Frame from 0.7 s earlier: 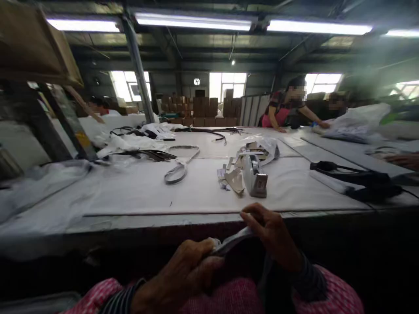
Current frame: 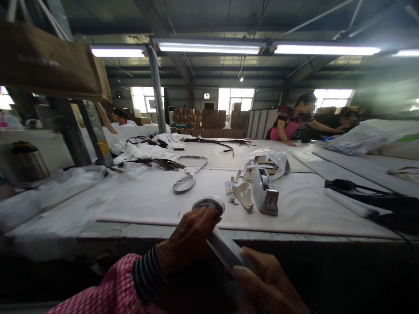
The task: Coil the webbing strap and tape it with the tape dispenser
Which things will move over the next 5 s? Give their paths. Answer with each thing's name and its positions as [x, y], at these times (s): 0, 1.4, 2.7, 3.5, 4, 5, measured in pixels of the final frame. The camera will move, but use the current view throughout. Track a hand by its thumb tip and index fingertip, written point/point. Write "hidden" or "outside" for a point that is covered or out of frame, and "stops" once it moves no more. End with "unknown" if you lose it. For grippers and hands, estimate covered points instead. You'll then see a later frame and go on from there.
grey webbing strap with metal clasp: [209, 212] [205, 188] [172, 188] [182, 201] [188, 192] [182, 189]
left hand: [218, 219]/[216, 226] [212, 196]/[209, 199] unknown

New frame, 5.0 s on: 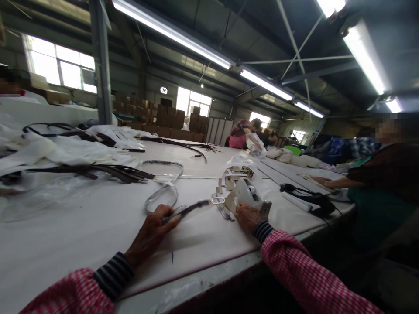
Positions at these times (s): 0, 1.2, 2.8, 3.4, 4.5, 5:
white and tan paper strip: hidden [233, 204] [183, 216] [176, 215] hidden hidden
left hand: [180, 214]/[175, 220] [170, 201]/[174, 207] [169, 204]/[177, 205] [171, 204]/[174, 208] [179, 227]/[177, 231] [172, 231]/[180, 213]
right hand: [237, 214]/[237, 217] [236, 212]/[239, 216] [196, 216]/[193, 220] [186, 220]/[186, 228] [180, 230]/[178, 236] [181, 224]/[181, 230]

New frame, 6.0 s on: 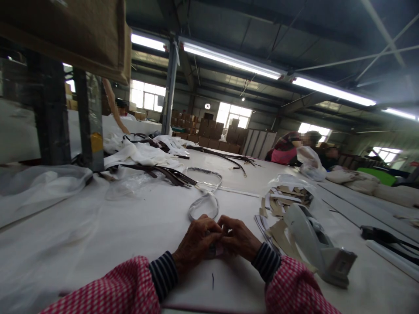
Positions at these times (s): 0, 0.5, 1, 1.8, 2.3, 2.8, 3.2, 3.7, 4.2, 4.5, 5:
grey webbing strap with metal clasp: [217, 244] [218, 231] [223, 232] [222, 231] [221, 229] [223, 235] [220, 243] [222, 241] [223, 238] stops
left hand: [220, 234]/[222, 237] [220, 248]/[217, 242] [227, 250]/[224, 251] [224, 250]/[222, 251] [225, 249]/[220, 252] [225, 252]/[220, 252] [220, 258]/[219, 253] [225, 257]/[220, 251] stops
right hand: [218, 242]/[219, 235] [220, 237]/[226, 242] [226, 245]/[224, 247] [225, 243]/[224, 251] [223, 247]/[219, 249] [226, 256]/[220, 260] [233, 267]/[219, 251] [235, 270]/[219, 250] [236, 268]/[220, 249] stops

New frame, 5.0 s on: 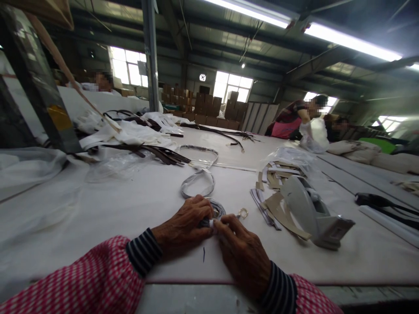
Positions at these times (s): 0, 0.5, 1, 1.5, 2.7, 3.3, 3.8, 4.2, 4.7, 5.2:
grey webbing strap with metal clasp: [215, 214] [214, 214] [217, 213] [212, 214] [215, 207] [244, 222] [243, 225] [236, 212] [232, 205] [231, 209]
white and tan paper strip: [211, 223] [212, 224] [214, 222] [212, 221] [216, 213] [245, 230] [245, 231] [240, 217] [234, 206] [234, 210]
left hand: [216, 231]/[212, 227] [214, 231]/[212, 225] [214, 230]/[212, 227] [209, 225]/[207, 223] [221, 218]/[214, 215] [249, 234]/[240, 234] [246, 235]/[241, 237] [241, 221]/[235, 221] [236, 211]/[230, 213] [234, 213]/[228, 214]
right hand: [226, 240]/[212, 225] [226, 239]/[212, 226] [226, 241]/[211, 226] [352, 241]/[341, 233] [343, 212]/[342, 216] [345, 205]/[342, 208] [346, 225]/[361, 235] [346, 231]/[359, 241] [347, 229]/[361, 238] [340, 236]/[351, 243]

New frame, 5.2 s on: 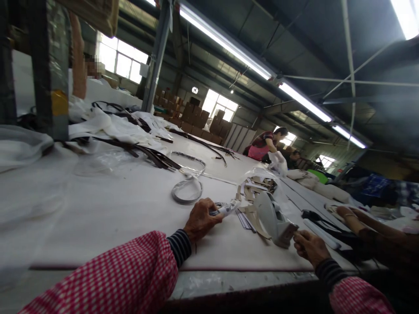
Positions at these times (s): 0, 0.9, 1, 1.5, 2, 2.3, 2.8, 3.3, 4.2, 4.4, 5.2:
grey webbing strap with metal clasp: [220, 210] [217, 204] [217, 201] [213, 199] [213, 199] [214, 198] [214, 199] [214, 200] [214, 199] [213, 198] [212, 201]
white and tan paper strip: [223, 211] [219, 205] [218, 202] [215, 201] stops
piece of clear tape: [293, 233] [222, 210] [222, 206] [218, 203] [218, 203] [218, 203] [219, 204] [218, 205] [218, 204] [217, 202] [216, 201]
left hand: [223, 213]/[218, 214] [220, 207]/[216, 209] [220, 204]/[216, 207] [213, 204]/[210, 205] [215, 203]/[211, 204] [215, 203]/[212, 204] [216, 203]/[212, 205] [216, 204]/[212, 206] [216, 202]/[211, 205] [216, 201]/[211, 203] [218, 197]/[212, 205]
right hand: [289, 234]/[295, 239] [222, 207]/[225, 216] [223, 202]/[225, 212] [218, 201]/[220, 209] [219, 201]/[221, 209] [219, 202]/[221, 209] [219, 202]/[222, 209] [219, 204]/[222, 210] [219, 202]/[222, 210] [219, 200]/[219, 208] [220, 199]/[220, 205]

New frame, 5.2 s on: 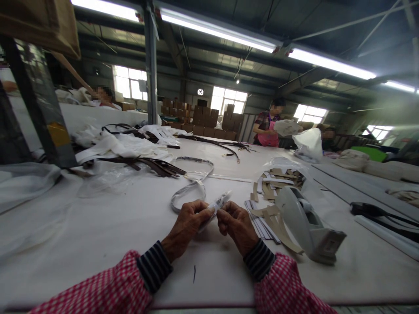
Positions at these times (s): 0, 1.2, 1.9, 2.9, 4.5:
grey webbing strap with metal clasp: [211, 212] [205, 214] [204, 228] [212, 226] hidden
left hand: [216, 208]/[211, 217] [204, 199]/[207, 210] [207, 216]/[204, 222] [212, 220]/[212, 225] [182, 233]/[181, 219]
right hand: [218, 209]/[223, 215] [219, 204]/[224, 210] [208, 227]/[209, 218] [212, 222]/[212, 225] [203, 236]/[201, 233]

